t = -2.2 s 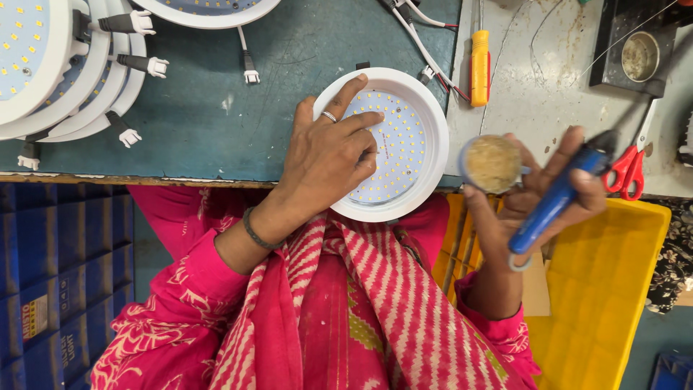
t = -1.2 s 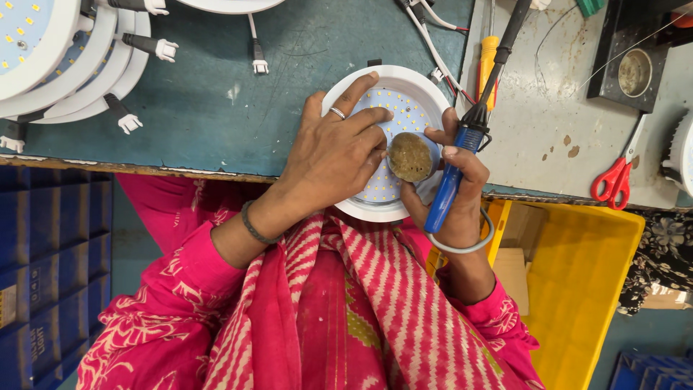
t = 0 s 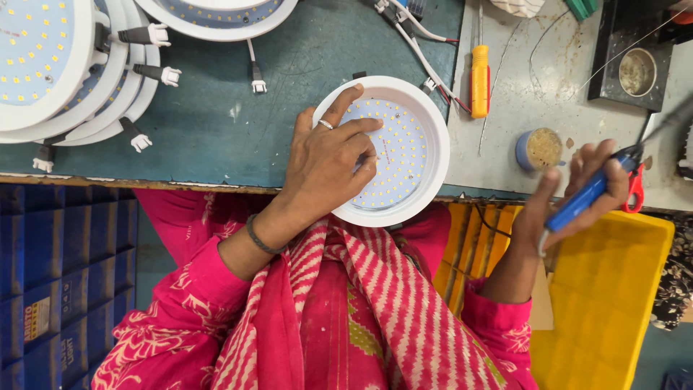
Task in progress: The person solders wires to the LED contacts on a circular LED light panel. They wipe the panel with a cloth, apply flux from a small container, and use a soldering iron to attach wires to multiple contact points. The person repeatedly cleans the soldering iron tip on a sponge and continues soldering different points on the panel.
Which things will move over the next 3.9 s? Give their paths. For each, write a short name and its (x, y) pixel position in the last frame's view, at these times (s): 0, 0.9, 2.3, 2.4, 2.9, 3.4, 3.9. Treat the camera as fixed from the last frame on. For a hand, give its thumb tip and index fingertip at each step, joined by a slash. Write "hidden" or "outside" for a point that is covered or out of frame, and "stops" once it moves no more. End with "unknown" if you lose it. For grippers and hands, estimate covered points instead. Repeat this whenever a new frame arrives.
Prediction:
blue soldering iron: (622, 164) (558, 228) (489, 199) (488, 199) (498, 201) (491, 196) (502, 200)
round white LED panel: (377, 151) (391, 143) (372, 148) stops
right hand: (548, 171)/(604, 167) (573, 238)/(574, 229) (504, 199)/(502, 193) (504, 199)/(501, 194) (517, 202)/(513, 194) (508, 195)/(503, 189) (520, 199)/(514, 193)

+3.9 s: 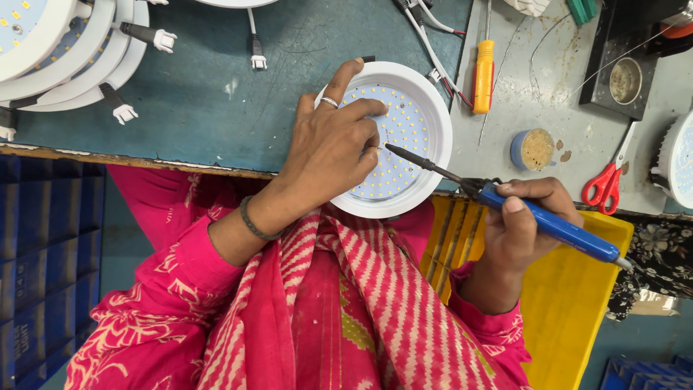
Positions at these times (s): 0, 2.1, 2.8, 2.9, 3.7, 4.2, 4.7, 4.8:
blue soldering iron: (498, 200) (543, 187) (487, 131) (480, 122) (473, 167) (468, 101) (459, 170) (460, 170)
round white LED panel: (379, 140) outside stops
round white LED panel: hidden hidden (350, 102) (353, 116) (335, 98) (354, 104) (374, 136) (380, 135)
round white LED panel: (233, 2) hidden (335, 49) (349, 59) (380, 78) (382, 94) (396, 129) (398, 129)
right hand: (516, 200)/(509, 194) (580, 213)/(567, 191) (460, 181)/(486, 142) (434, 165)/(478, 129) (402, 185)/(477, 173) (404, 147)/(459, 113) (395, 188)/(443, 187) (396, 189)/(442, 188)

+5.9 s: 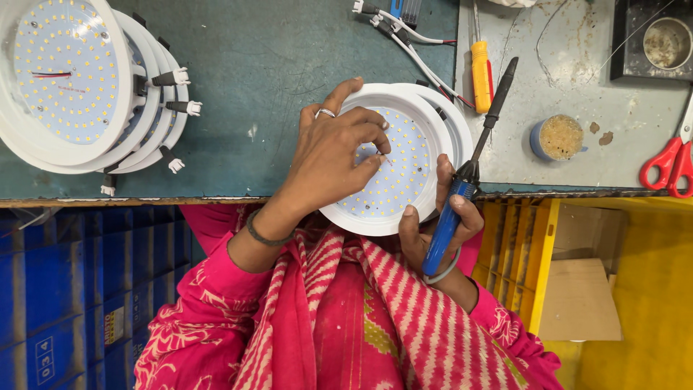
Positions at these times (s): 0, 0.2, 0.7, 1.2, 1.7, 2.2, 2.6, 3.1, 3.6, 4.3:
blue soldering iron: (467, 178) (467, 178) (468, 177) (469, 178) (487, 174) (665, 127) (654, 135) (446, 123) (447, 124) (460, 121)
small blue flux container: (557, 139) (557, 139) (557, 139) (557, 139) (557, 139) (557, 139) (553, 155) (402, 174) (404, 174) (410, 176)
left hand: (377, 160)/(380, 153) (379, 160)/(380, 152) (376, 145)/(381, 139) (375, 160)/(373, 150) (373, 176)/(374, 170) (390, 167)/(382, 162) (371, 180)/(375, 174) (367, 173)/(369, 166) (371, 174)/(371, 161) (373, 172)/(370, 164)
right hand: (409, 208)/(449, 202) (409, 208)/(447, 202) (411, 205)/(450, 198) (412, 205)/(453, 197) (420, 201)/(470, 194) (552, 159)/(645, 133) (524, 178)/(625, 159) (402, 202)/(427, 154) (404, 201)/(429, 155) (413, 203)/(444, 153)

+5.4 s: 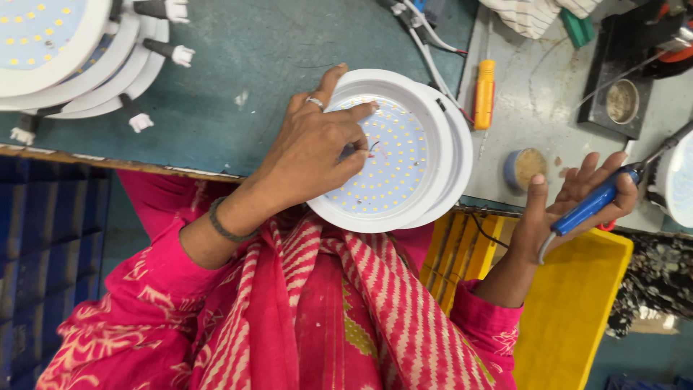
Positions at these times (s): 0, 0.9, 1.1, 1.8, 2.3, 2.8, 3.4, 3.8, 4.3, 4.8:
blue soldering iron: (625, 178) (557, 233) (556, 230) (563, 232) (566, 227) (515, 215) (497, 202) (514, 201) (513, 198) (543, 188)
left hand: (359, 155)/(355, 153) (367, 156)/(370, 142) (368, 157)/(367, 148) (370, 157)/(366, 151) (366, 159)/(362, 152) (365, 155)/(362, 149) (365, 152)/(361, 144) (364, 151)/(362, 144) (364, 150)/(362, 143) (327, 203)/(314, 158)
right hand: (539, 181)/(611, 184) (578, 240)/(571, 231) (576, 237)/(569, 228) (583, 237)/(574, 228) (597, 239)/(585, 227) (551, 226)/(573, 215) (513, 204)/(513, 192) (536, 201)/(534, 191) (537, 201)/(557, 190) (567, 221)/(566, 183)

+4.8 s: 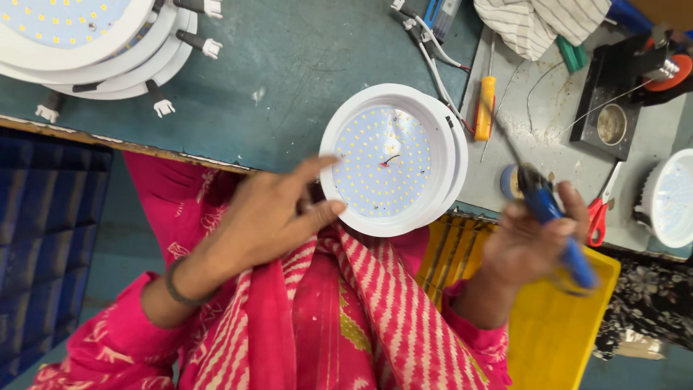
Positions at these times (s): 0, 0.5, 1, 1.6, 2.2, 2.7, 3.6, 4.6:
blue soldering iron: (538, 197) (457, 206) (553, 133) (460, 159) (457, 163) (472, 167) (457, 171) (468, 106)
round white LED panel: (387, 160) (358, 100) (439, 51) (421, 40) (429, 45) stops
round white LED panel: (403, 160) (402, 150) (304, 140) (356, 150) (353, 152) (379, 138) (354, 155) (350, 148)
left hand: (338, 199)/(328, 157) (291, 96)/(300, 60) (330, 92)/(369, 80) (412, 110)/(420, 101) (365, 161)/(352, 152) (389, 146)/(393, 143) (351, 177)/(362, 171) (376, 168)/(370, 162)
right hand: (560, 227)/(559, 193) (369, 222)/(436, 215) (458, 135)/(524, 138) (407, 187)/(444, 171) (405, 191)/(440, 175) (409, 190)/(459, 178) (403, 194)/(442, 183) (418, 152)/(459, 123)

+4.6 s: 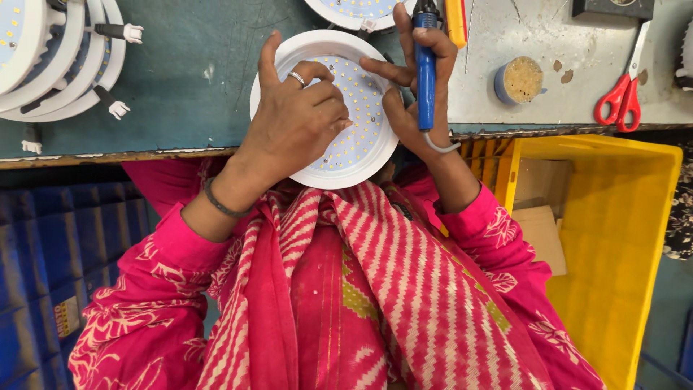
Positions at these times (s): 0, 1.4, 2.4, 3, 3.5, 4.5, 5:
blue soldering iron: (427, 22) (429, 29) (622, 72) (511, 62) (402, 66) (605, 73) (496, 144)
small blue flux container: (519, 81) (519, 81) (519, 81) (429, 117) (348, 120) (511, 78) (497, 100)
round white LED panel: (327, 109) (327, 108) (335, 120) (341, 120) (329, 118) stops
left hand: (347, 122)/(338, 117) (323, 134)/(326, 122) (336, 135)/(335, 127) (330, 133)/(323, 128) (323, 133)/(318, 125) (321, 129)/(315, 129) (319, 127)/(315, 124)
right hand: (392, 93)/(416, 44) (393, 89)/(417, 45) (515, 116)/(603, 81) (421, 151)/(501, 88) (356, 151)/(384, 98) (503, 109)/(585, 78) (519, 172)/(529, 138)

